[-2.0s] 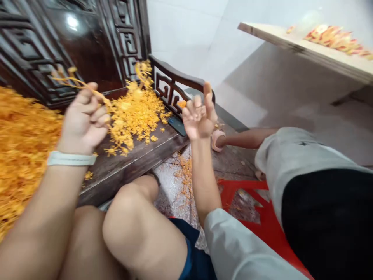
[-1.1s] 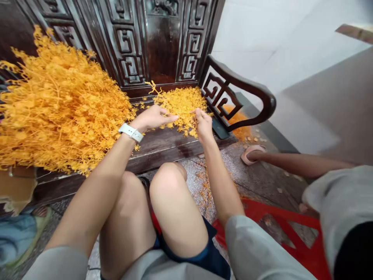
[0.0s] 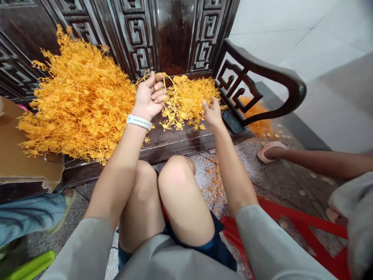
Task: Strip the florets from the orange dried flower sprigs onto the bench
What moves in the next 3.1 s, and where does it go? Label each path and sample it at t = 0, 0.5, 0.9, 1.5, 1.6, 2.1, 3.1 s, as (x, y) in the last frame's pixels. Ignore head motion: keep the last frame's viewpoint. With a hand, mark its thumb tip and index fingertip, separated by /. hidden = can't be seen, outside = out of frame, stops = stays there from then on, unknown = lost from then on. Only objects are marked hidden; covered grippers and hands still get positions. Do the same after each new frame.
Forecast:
orange flower sprig: (168, 93) (172, 95) (169, 96) (158, 86) (160, 88) (176, 115) (186, 122)
left hand: (154, 67)/(164, 68) (168, 73)/(175, 76) (172, 91)/(171, 89) (150, 69)/(158, 73) (153, 66)/(161, 74) (187, 97)/(177, 111) (196, 106)/(192, 112)
right hand: (203, 96)/(205, 97) (181, 105)/(180, 111) (171, 114)/(179, 132) (187, 180)/(185, 182) (207, 143)/(198, 147) (205, 96)/(198, 106) (198, 101)/(190, 106)

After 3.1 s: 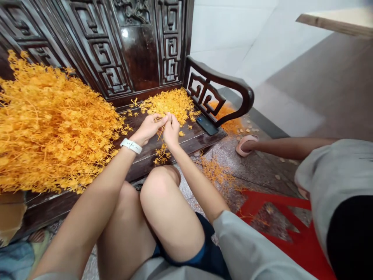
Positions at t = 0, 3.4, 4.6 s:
orange flower sprig: (162, 131) (124, 121) (150, 123)
left hand: (169, 116)/(165, 121) (150, 116)/(144, 119) (163, 144)/(153, 137)

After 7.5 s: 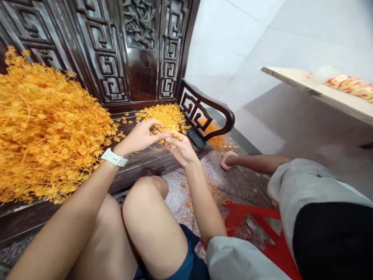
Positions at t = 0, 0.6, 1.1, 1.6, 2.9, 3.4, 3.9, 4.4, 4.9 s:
orange flower sprig: (162, 134) (163, 149) (158, 149) (158, 147) (154, 142) (156, 151) (166, 149) (172, 157) (177, 156)
left hand: (169, 131)/(162, 132) (175, 130)/(165, 136) (177, 125)/(167, 130) (167, 116)/(161, 127) (150, 106)/(154, 120) (158, 110)/(156, 125) (162, 113)/(153, 129) (136, 80)/(135, 110) (166, 111)/(156, 126)
right hand: (166, 136)/(167, 132) (182, 124)/(170, 126) unknown

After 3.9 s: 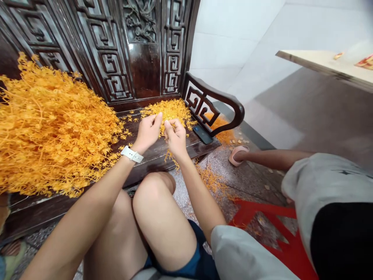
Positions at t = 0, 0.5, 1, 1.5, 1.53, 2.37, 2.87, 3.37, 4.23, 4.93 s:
orange flower sprig: (170, 148) (177, 156) (182, 155) (177, 156) (177, 156) (177, 155) (180, 157) (184, 159) (212, 194) (224, 206)
left hand: (165, 111)/(157, 128) (138, 78)/(138, 109) (169, 108)/(160, 125) (178, 113)/(166, 129) (177, 113)/(166, 128) (172, 112)/(165, 124) (172, 117)/(164, 121) (165, 125)/(163, 118) (165, 105)/(162, 119) (170, 140)/(171, 127)
right hand: (165, 118)/(167, 127) (195, 120)/(192, 129) (179, 123)/(178, 129) (174, 126)/(175, 133) (175, 126)/(175, 133) (178, 126)/(173, 136) (178, 128)/(174, 136) (182, 135)/(180, 142) (186, 177)/(186, 182) (186, 187)/(184, 187)

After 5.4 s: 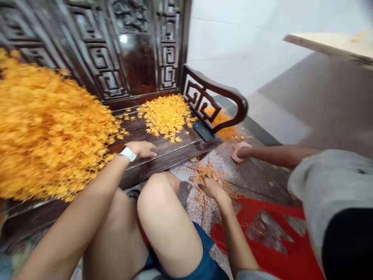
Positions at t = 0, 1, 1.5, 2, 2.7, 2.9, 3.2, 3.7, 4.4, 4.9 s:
orange flower sprig: hidden (114, 146) (121, 139) (140, 121) (152, 127) (156, 117) (175, 125) (168, 118) (153, 130) (152, 135)
left hand: (155, 155)/(155, 149) (105, 144)/(103, 127) (112, 151)/(104, 126) (102, 158)/(103, 132) (131, 136)/(128, 120) (143, 133)/(135, 122) (158, 141)/(153, 132) (129, 137)/(125, 138) (158, 116)/(152, 116) (153, 115)/(144, 126)
right hand: (199, 184)/(200, 179) (125, 135)/(126, 137) (140, 130)/(138, 131) (167, 117)/(164, 117) (172, 116)/(171, 118) (174, 104)/(175, 108) (186, 94)/(184, 100) (183, 91)/(179, 98) (153, 98)/(153, 111) (149, 102)/(155, 115)

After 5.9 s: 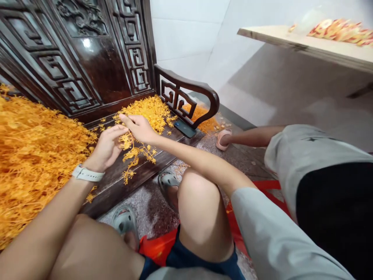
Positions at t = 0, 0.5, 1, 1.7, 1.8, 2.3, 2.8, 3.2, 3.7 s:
orange flower sprig: (134, 146) (135, 152) (112, 164) (125, 150) (127, 149) (128, 134) (124, 136) (126, 138) (131, 150)
left hand: (129, 129)/(126, 129) (125, 133)/(116, 135) (105, 122)/(106, 125) (113, 120)/(109, 123) (113, 120)/(110, 123) (96, 113)/(98, 117) (108, 115)/(97, 107) (100, 111)/(107, 125) (123, 123)/(121, 136)

